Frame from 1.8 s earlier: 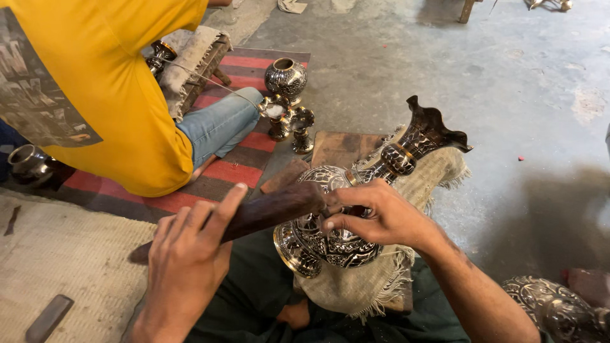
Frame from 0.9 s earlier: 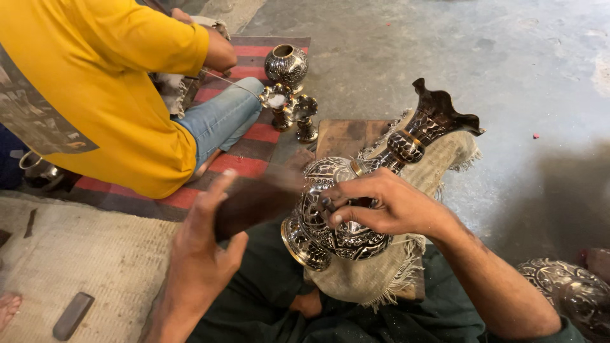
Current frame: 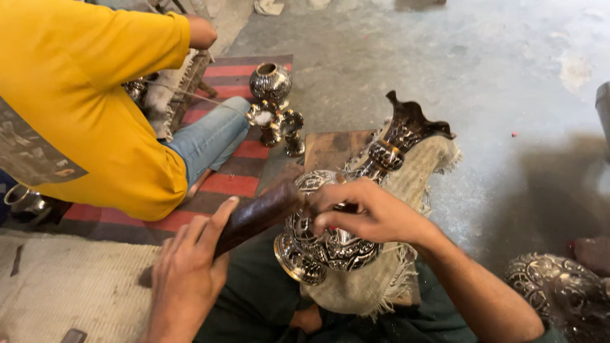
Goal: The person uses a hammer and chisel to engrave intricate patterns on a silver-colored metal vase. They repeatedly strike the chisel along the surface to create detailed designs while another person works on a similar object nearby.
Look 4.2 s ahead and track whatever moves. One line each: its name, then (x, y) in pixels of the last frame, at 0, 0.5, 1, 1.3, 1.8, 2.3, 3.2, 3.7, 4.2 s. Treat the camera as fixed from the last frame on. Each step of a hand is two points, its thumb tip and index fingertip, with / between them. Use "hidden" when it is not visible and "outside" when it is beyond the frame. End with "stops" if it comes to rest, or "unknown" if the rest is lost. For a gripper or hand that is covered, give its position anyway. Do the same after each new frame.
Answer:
dark wooden mallet stick: (234, 229) (222, 228) (229, 214) (241, 221) (238, 215) (236, 219) (228, 213) (210, 234) (216, 254)
small metal chisel: (311, 210) (318, 205) (318, 207) (319, 207) (318, 208) (318, 206) (309, 201) (326, 187) (318, 195)
left hand: (225, 248)/(221, 199) (234, 263)/(214, 209) (234, 245)/(217, 191) (233, 243)/(231, 190) (233, 241)/(228, 191) (233, 239)/(228, 187) (230, 229)/(220, 179) (220, 259)/(204, 215) (230, 281)/(216, 248)
right hand: (319, 222)/(315, 216) (322, 219)/(312, 205) (324, 221)/(313, 206) (322, 222)/(315, 209) (322, 224)/(312, 210) (322, 221)/(315, 211) (316, 215)/(305, 202) (332, 200)/(326, 201) (320, 211)/(313, 207)

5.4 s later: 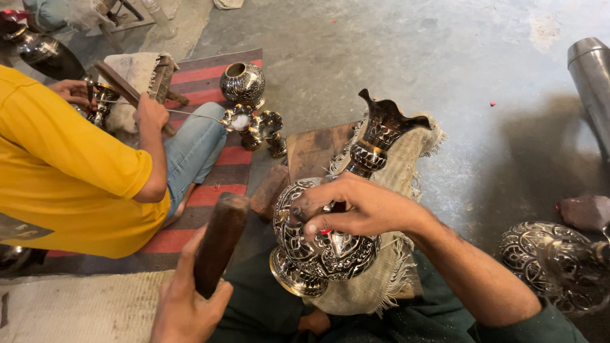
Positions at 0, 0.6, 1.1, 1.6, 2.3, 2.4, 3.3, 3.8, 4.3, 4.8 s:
dark wooden mallet stick: (218, 250) (202, 231) (222, 238) (227, 241) (210, 231) (222, 237) (191, 235) (218, 239) (229, 214) (225, 220)
small metal chisel: (300, 217) (301, 220) (302, 222) (302, 221) (297, 221) (301, 219) (294, 217) (303, 199) (304, 199) (305, 205)
left hand: (223, 281)/(202, 225) (227, 266)/(198, 215) (227, 264)/(211, 211) (224, 261)/(209, 210) (223, 257)/(200, 208) (222, 256)/(203, 208) (216, 252)/(200, 198) (223, 268)/(203, 214) (225, 252)/(212, 188) (222, 246)/(224, 185)
right hand: (308, 234)/(305, 227) (308, 235)/(301, 224) (311, 238)/(305, 229) (310, 238)/(305, 230) (307, 236)/(302, 233) (307, 235)/(302, 230) (304, 231)/(299, 222) (307, 213)/(305, 214) (308, 215)/(303, 210) (307, 218)/(304, 212)

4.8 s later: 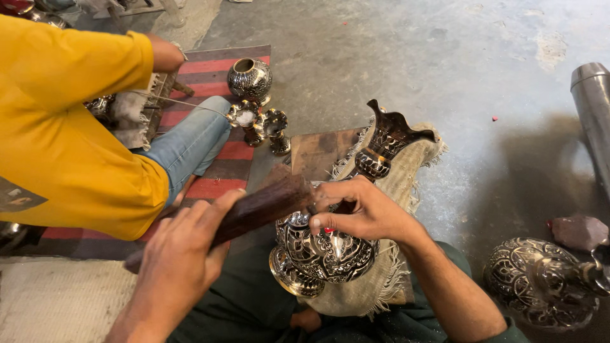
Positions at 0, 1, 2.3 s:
dark wooden mallet stick: (234, 219) (239, 215) (236, 191)
left hand: (228, 244)/(235, 185) (224, 236)/(233, 182) (219, 225)/(226, 168)
right hand: (313, 223)/(309, 216) (318, 224)/(317, 226) (316, 213)/(311, 209)

